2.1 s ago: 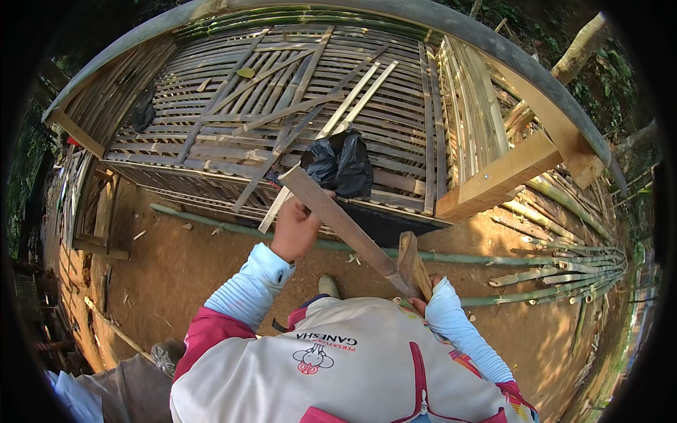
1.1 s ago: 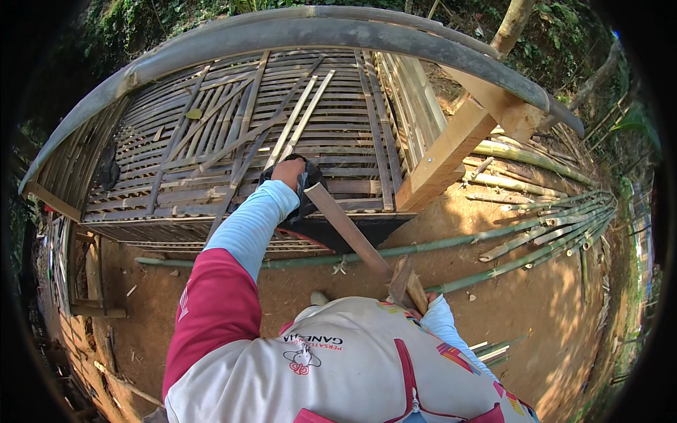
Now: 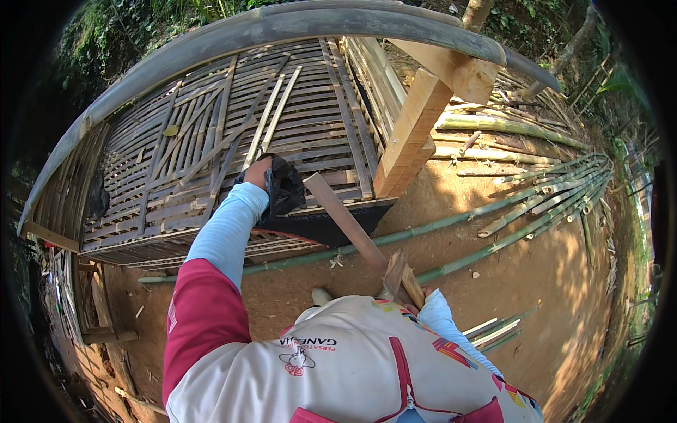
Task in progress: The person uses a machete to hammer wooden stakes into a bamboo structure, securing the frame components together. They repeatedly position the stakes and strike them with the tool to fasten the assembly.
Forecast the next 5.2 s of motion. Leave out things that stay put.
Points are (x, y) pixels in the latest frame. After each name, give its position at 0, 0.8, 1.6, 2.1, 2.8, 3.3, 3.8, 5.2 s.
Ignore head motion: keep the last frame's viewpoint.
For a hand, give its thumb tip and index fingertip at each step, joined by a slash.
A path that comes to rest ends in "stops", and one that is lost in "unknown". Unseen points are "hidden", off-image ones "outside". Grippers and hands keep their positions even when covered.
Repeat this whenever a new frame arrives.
wooden-handled hatchet: (406, 280) (407, 274) (445, 321) (477, 248) (502, 181) (470, 125) (436, 84) (424, 96)
dark brown bamboo slat: (360, 237) (364, 231) (441, 276) (470, 216) (484, 155) (439, 121) (431, 96) (418, 90)
small metal nails: hidden (243, 179) (354, 238) (407, 205) (457, 173) hidden hidden hidden
left hand: (280, 172)/(277, 168) (235, 181)/(241, 181) (349, 234)/(354, 243) (350, 229)/(349, 230) (454, 172)/(456, 172) (439, 132)/(441, 131) (407, 104)/(416, 113) (462, 161)/(456, 156)
right hand: (405, 308)/(421, 293) (404, 300)/(420, 286) (434, 347)/(448, 342) (468, 278)/(479, 273) (508, 202)/(512, 195) (487, 134)/(484, 123) (460, 86)/(451, 81) (431, 91)/(426, 86)

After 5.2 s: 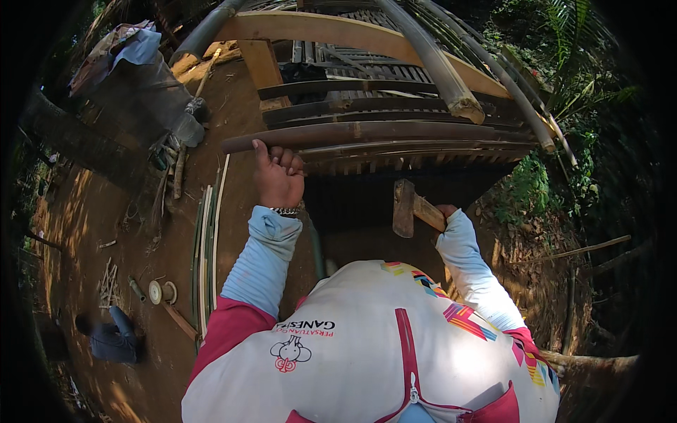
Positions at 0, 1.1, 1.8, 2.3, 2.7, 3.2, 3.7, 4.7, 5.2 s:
wooden-handled hatchet: (420, 209) (378, 174) (396, 184) (407, 192) (442, 202) (409, 151) (384, 120) (465, 121) (460, 98)
dark brown bamboo slat: (365, 131) (379, 139) (333, 143) (427, 242) (444, 194) (369, 141) (366, 93) (382, 82) (379, 87)
left hand: (252, 140)/(272, 156) (253, 105)/(264, 118) (288, 113)/(299, 128) (405, 211)/(435, 187) (344, 179)/(344, 165) (283, 153)/(285, 147) (230, 109)/(238, 117) (244, 87)/(248, 98) (253, 87)/(252, 95)
right hand: (437, 228)/(438, 212) (409, 195)/(408, 173) (403, 206)/(403, 181) (383, 217)/(387, 211) (421, 197)/(418, 196) (400, 140)/(398, 140) (370, 113)/(371, 109) (426, 135)/(433, 133) (435, 99)/(437, 105)

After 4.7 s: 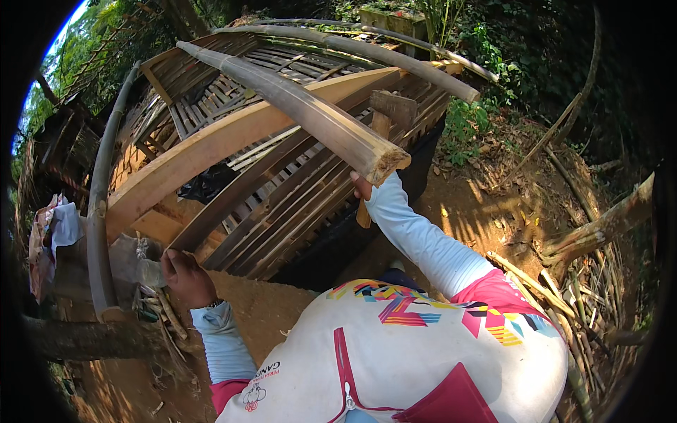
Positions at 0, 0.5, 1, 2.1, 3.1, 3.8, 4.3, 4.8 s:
wooden-handled hatchet: (380, 131) (360, 107) (369, 85) (370, 79) (355, 98) (391, 201) (343, 248) (236, 219)
dark brown bamboo slat: (280, 157) (281, 160) (269, 169) (265, 179) (274, 168) (268, 173) stops
left hand: (169, 250)/(180, 257) (176, 246)/(181, 249) (184, 244)/(185, 251) (184, 244)/(190, 253) (184, 240)/(176, 230) (185, 234)/(176, 226) (186, 234)/(179, 227) (196, 224)/(186, 219)
right hand: (353, 173)/(359, 164) (339, 127)/(344, 129) (351, 118)/(348, 124) (368, 107)/(353, 119) (353, 128)/(346, 127) (385, 231)/(383, 214) (344, 272)/(341, 262) (216, 246)/(225, 219)

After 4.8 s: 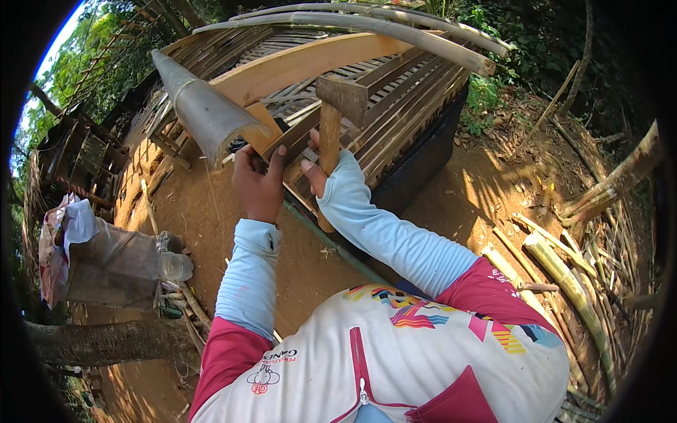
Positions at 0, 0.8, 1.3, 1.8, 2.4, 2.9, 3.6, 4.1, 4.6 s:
wooden-handled hatchet: (330, 137) (310, 135) (314, 149) (317, 143) (311, 152) (309, 149) (302, 160) (307, 157) (318, 156)
dark brown bamboo slat: (365, 93) (346, 103) (332, 104) (301, 133) (293, 140) (291, 141) (332, 107) (318, 118) hidden
small metal nails: hidden hidden hidden (285, 272) (288, 263) (289, 261) (274, 173) hidden hidden
left hand: (281, 146)/(265, 145) (259, 168)/(264, 162) (292, 280)/(296, 270) (266, 265)/(267, 263) (275, 262)/(277, 260) (282, 260)/(282, 255) (268, 174)/(269, 169) (272, 166)/(282, 158) (282, 166)/(283, 160)
right hand: (306, 165)/(314, 141) (289, 156)/(300, 157) (290, 163)/(299, 156) (292, 160)/(307, 134) (293, 171)/(305, 153) (295, 169)/(305, 164) (288, 175)/(292, 175) (297, 185)/(298, 168) (305, 177)/(306, 164)

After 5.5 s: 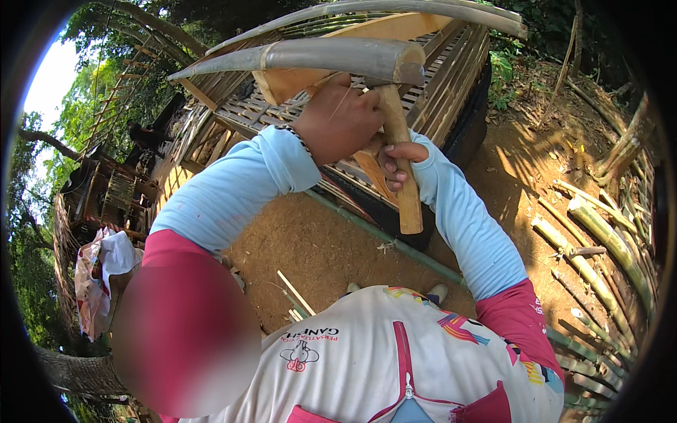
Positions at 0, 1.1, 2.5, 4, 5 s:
wooden-handled hatchet: (397, 132) (401, 150) (383, 161) (381, 160) (374, 147)
left hand: (367, 127)/(366, 122) (368, 114)/(367, 110) (363, 112)/(361, 107) (362, 113)/(358, 108) (361, 116)/(355, 111)
right hand: (388, 148)/(381, 146) (379, 184)/(386, 155) (355, 221)/(372, 191) (355, 221)/(375, 192) (353, 212)/(370, 179)

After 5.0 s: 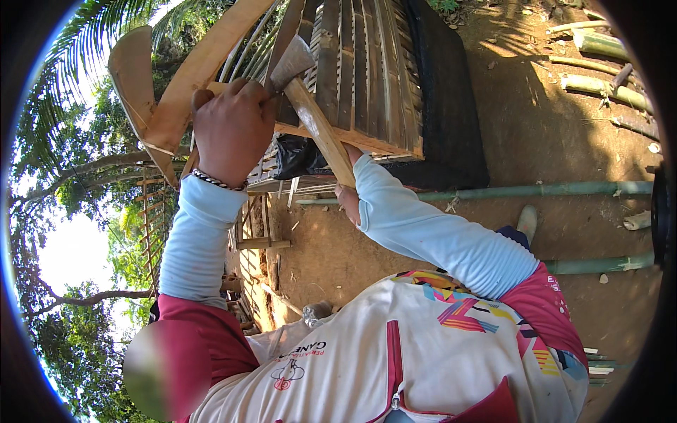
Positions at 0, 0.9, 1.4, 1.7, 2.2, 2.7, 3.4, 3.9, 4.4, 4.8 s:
wooden-handled hatchet: (310, 114) (314, 110) (335, 105) (330, 116) (391, 92) (317, 123) (332, 112) (316, 120) (381, 96) (313, 117)
dark brown bamboo slat: (287, 32) (285, 41) (284, 46) (283, 43) (282, 42) (285, 40) (286, 36) stops
right hand: (341, 191)/(333, 146) (343, 192)/(336, 148) (354, 194)/(355, 156) (356, 187)/(360, 150) (360, 189)/(368, 151) (349, 192)/(357, 160) (345, 188)/(350, 151) (351, 186)/(355, 146) (354, 181)/(353, 144) (354, 180)/(351, 142)

